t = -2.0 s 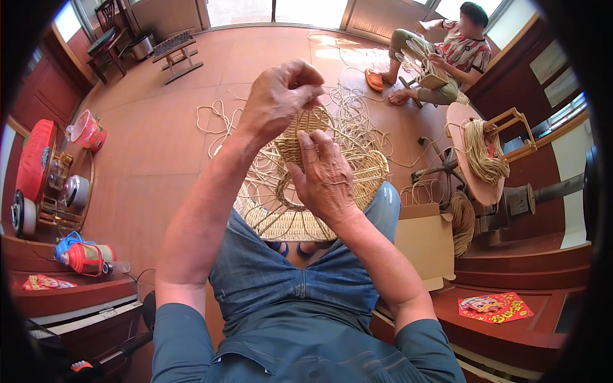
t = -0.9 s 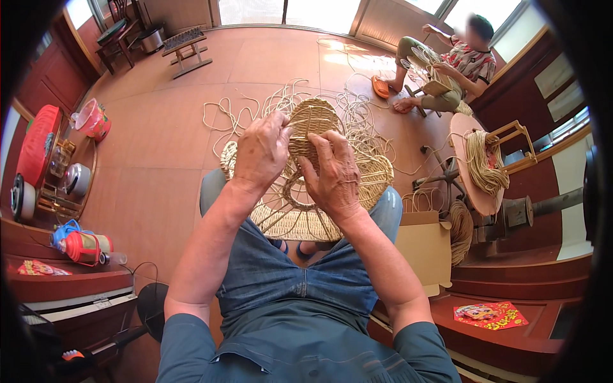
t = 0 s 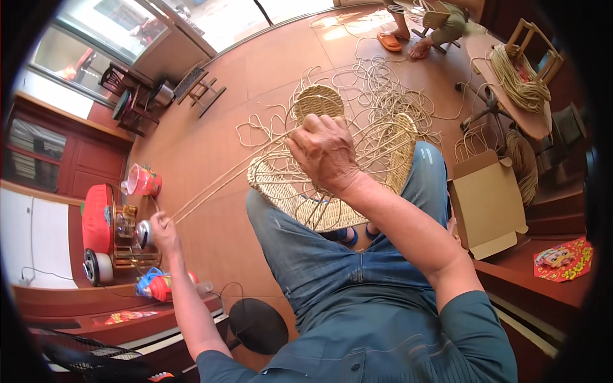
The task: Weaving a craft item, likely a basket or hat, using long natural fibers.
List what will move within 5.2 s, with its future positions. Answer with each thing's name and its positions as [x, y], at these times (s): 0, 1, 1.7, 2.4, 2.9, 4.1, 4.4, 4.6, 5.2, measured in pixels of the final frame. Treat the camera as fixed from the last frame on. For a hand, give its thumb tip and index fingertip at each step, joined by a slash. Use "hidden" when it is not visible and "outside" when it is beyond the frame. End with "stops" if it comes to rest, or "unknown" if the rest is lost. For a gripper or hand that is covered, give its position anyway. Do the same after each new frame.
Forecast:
long straw weaving cord: [225, 179] [288, 133] [291, 135] [297, 136] [339, 116] [257, 84] [261, 83] [266, 84] [274, 95]
left hand: [167, 218]/[163, 212] [278, 141]/[286, 131] [284, 152]/[283, 118] [286, 154]/[279, 120] [310, 140]/[309, 134] [320, 132]/[319, 126] [319, 133]/[320, 126] [319, 133]/[319, 127] [344, 139]/[341, 117]
right hand: [289, 142]/[299, 143] [288, 141]/[298, 143] [299, 142]/[299, 133] [304, 148]/[315, 142] [371, 127]/[381, 126] [325, 119]/[322, 88] [328, 116]/[328, 93] [333, 113]/[337, 93] [343, 115]/[343, 99]

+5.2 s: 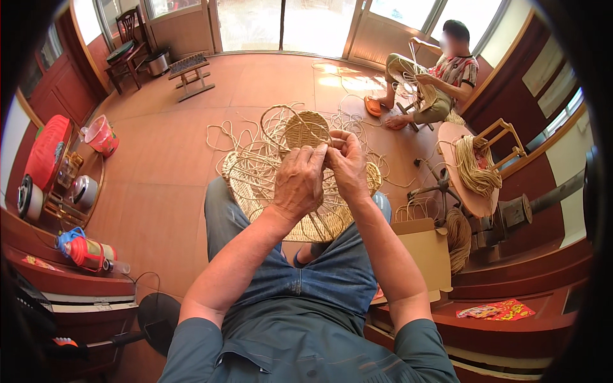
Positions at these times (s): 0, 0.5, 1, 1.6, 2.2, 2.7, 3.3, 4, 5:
long straw weaving cord: [280, 107] [283, 113] [317, 138] [350, 147] [399, 160] [395, 177] [348, 166] [332, 148] [379, 141]
left hand: [321, 163]/[326, 145] [327, 164]/[328, 152] [325, 161]/[327, 149] [339, 161]/[339, 153] [340, 162]/[341, 158] [331, 153]/[328, 152] [330, 150]/[325, 148] [326, 160]/[324, 155] [308, 147]/[305, 165]
right hand: [325, 146]/[329, 134] [335, 148]/[331, 134] [344, 152]/[345, 139] [356, 154]/[365, 139] [451, 169]/[457, 173] [457, 183]/[453, 185] [368, 172]/[365, 170] [335, 148]/[340, 129] [460, 167]/[461, 161]

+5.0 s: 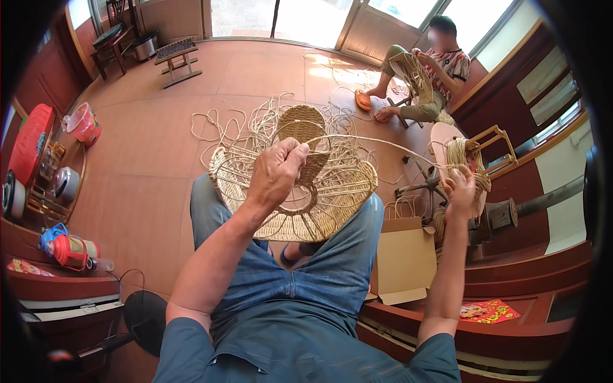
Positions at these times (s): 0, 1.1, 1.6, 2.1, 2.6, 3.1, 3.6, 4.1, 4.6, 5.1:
long straw weaving cord: [378, 141] [314, 136] [317, 147] [311, 150] [289, 129] [323, 122] [298, 113] [301, 123] [273, 136] [212, 148]
left hand: [306, 146]/[301, 164] [313, 123]/[315, 110] [308, 143]/[323, 104] [306, 159]/[308, 145] [259, 124]/[263, 118] [330, 95]/[336, 95] [301, 127]/[297, 109] [288, 136]/[290, 119] [257, 139]/[250, 143] [162, 154]/[160, 160]
right hand: [455, 171]/[456, 165] [308, 172]/[319, 141] [309, 165]/[311, 143] [310, 163]/[316, 146] [304, 166]/[308, 143] [291, 173]/[300, 142] [294, 166]/[300, 142] [295, 165]/[299, 144] [294, 164]/[298, 144] [271, 150]/[278, 150]

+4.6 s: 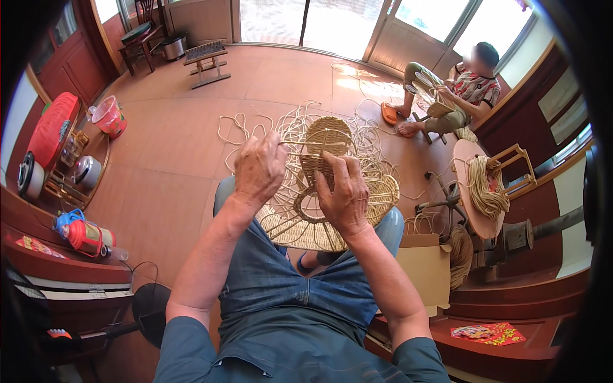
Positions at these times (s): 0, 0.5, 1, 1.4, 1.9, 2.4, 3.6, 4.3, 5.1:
long straw weaving cord: [302, 145] [240, 151] [182, 182] [294, 147] [303, 144] [290, 188] [313, 163] [297, 151] [361, 140]
left hand: [285, 146]/[279, 149] [190, 153]/[187, 159] [153, 160]/[152, 164] [285, 145]/[292, 139] [284, 156]/[300, 130] [306, 158]/[297, 145] [301, 140]/[301, 146] [298, 150]/[300, 157] [315, 161]/[324, 153]
right hand: [321, 173]/[326, 154] [299, 158]/[306, 158] [294, 155]/[301, 163] [298, 152]/[306, 161] [309, 159]/[311, 153] [288, 257]/[294, 251] [325, 184]/[327, 174] [310, 149]/[313, 149] [398, 151]/[384, 160]

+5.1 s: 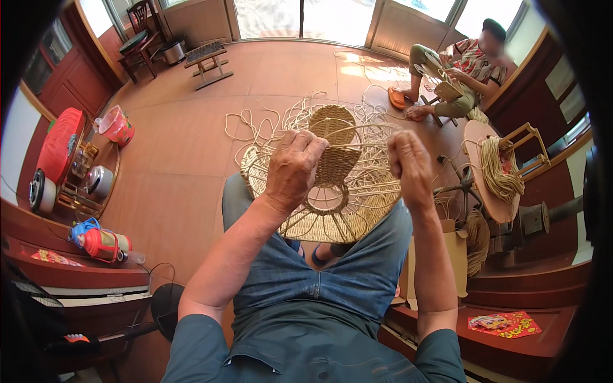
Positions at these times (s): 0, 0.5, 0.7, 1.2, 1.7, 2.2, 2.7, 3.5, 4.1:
long straw weaving cord: [362, 126] [326, 73] [305, 73] [301, 74] [301, 78] [303, 85] [302, 89] [379, 143] [394, 155]
left hand: [316, 152]/[325, 143] [329, 145]/[329, 140] [326, 150]/[329, 142] [325, 150]/[328, 143] [330, 154]/[338, 141] [352, 162]/[355, 146] [347, 157]/[350, 145] [355, 155]/[355, 146] [369, 161]/[370, 155]
right hand: [401, 135]/[388, 146] [362, 139]/[372, 110] [341, 138]/[342, 111] [339, 139]/[343, 121] [350, 140]/[357, 126] [362, 148]/[360, 131] [365, 145]/[362, 134] [407, 144]/[414, 139] [418, 166]/[429, 160]

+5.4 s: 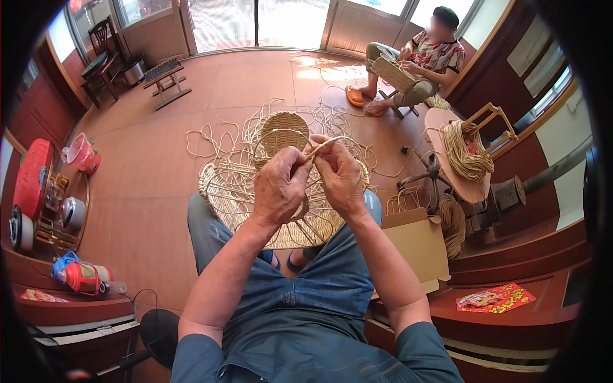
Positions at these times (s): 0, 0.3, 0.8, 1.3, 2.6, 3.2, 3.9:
long straw weaving cord: [328, 142] [327, 129] [328, 137] [344, 171] [301, 112] [294, 132] [317, 146]
left hand: [308, 164]/[300, 166] [305, 155]/[302, 157] [306, 163]/[302, 162] [322, 196]/[319, 193] [282, 133]/[291, 145] [300, 173]/[304, 132] [298, 165]/[306, 147]
right hand: [317, 157]/[315, 144] [319, 161]/[316, 144] [315, 155]/[315, 146] [320, 157]/[318, 141] [308, 158]/[315, 145] [307, 151]/[315, 141] [332, 132]/[324, 135]

